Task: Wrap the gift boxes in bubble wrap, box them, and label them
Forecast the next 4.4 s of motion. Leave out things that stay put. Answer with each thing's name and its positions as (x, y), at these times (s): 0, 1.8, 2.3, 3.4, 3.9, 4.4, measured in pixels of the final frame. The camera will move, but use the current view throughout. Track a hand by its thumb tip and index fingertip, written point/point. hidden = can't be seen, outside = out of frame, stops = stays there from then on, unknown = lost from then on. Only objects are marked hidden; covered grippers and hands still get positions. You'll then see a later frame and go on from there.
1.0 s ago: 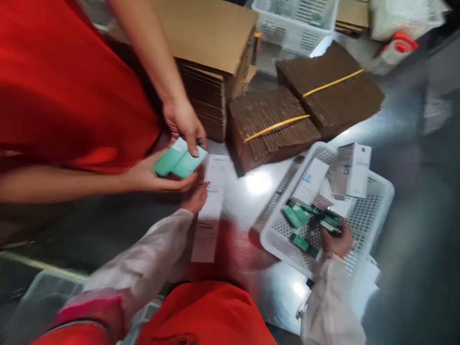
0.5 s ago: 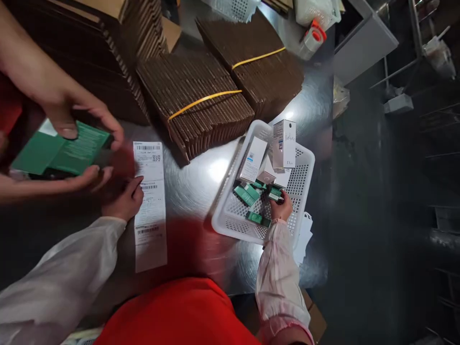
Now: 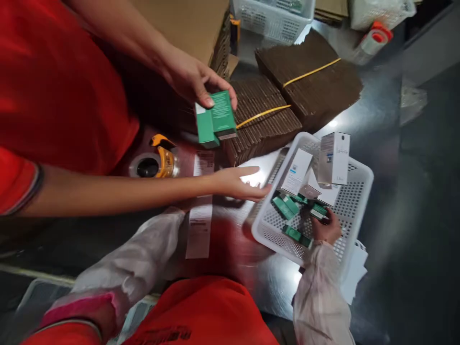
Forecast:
small dark green box: (320, 212) (316, 208) (311, 219) (312, 215) stops
left hand: (243, 172)/(247, 169) (190, 187)/(195, 178) (191, 188)/(193, 180) (192, 185)/(198, 176) stops
right hand: (309, 212)/(321, 206) (307, 210)/(319, 204) (297, 233)/(299, 223) (286, 226)/(291, 219) stops

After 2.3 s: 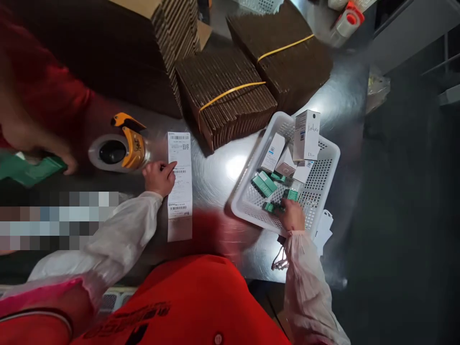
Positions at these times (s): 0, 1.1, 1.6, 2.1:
right hand: (279, 209)/(281, 200) (269, 204)/(274, 198) stops

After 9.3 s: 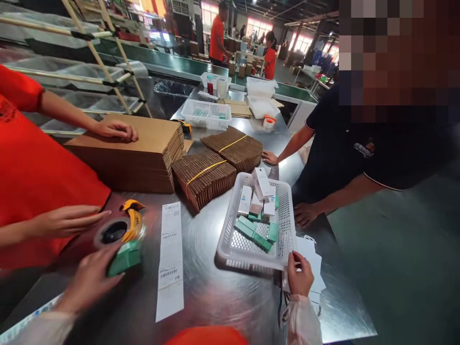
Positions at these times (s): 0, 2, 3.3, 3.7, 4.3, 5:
long white shipping label: (170, 261) (170, 261) (166, 269) (141, 310) (221, 286) (227, 278)
long white product box with blue sticker: (29, 321) (121, 293) (202, 266) stops
white plastic basket of product boxes: (257, 220) (249, 241) (264, 249) (279, 250) stops
right hand: (290, 253)/(290, 251) (272, 248)/(272, 253) (269, 255)/(268, 262) (296, 271)/(295, 267) (249, 291)/(233, 284) (300, 274)/(298, 267)

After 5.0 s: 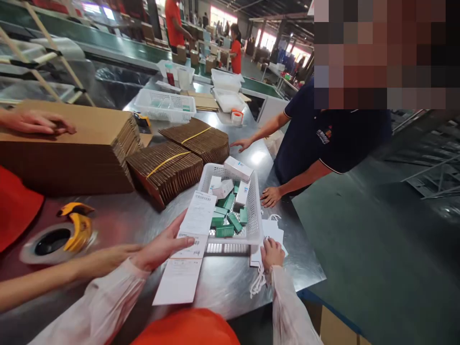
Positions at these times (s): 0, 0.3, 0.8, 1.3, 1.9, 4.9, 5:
long white shipping label: (187, 247) (184, 250) (191, 250) (213, 251) (247, 212) (245, 247) (244, 247)
left hand: (197, 240)/(197, 208) (197, 240)/(196, 209) (199, 240)/(194, 208) (195, 201)/(196, 191) (203, 219)/(200, 210) unknown
right hand: (267, 245)/(266, 240) (269, 245)/(269, 241) (201, 273)/(200, 260) (225, 274)/(220, 268) (251, 238)/(251, 232) (257, 281)/(256, 272) (257, 281)/(255, 272)

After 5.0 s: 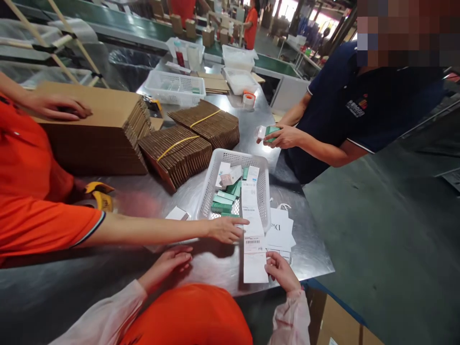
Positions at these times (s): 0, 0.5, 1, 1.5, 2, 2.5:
long white shipping label: (253, 233) (254, 233) (253, 233) (255, 231) (257, 200) (249, 199)
right hand: (264, 267)/(263, 258) (264, 265)/(263, 257) (264, 265)/(263, 257) (264, 254)/(264, 248) (261, 216)/(263, 211) (260, 218)/(260, 214)

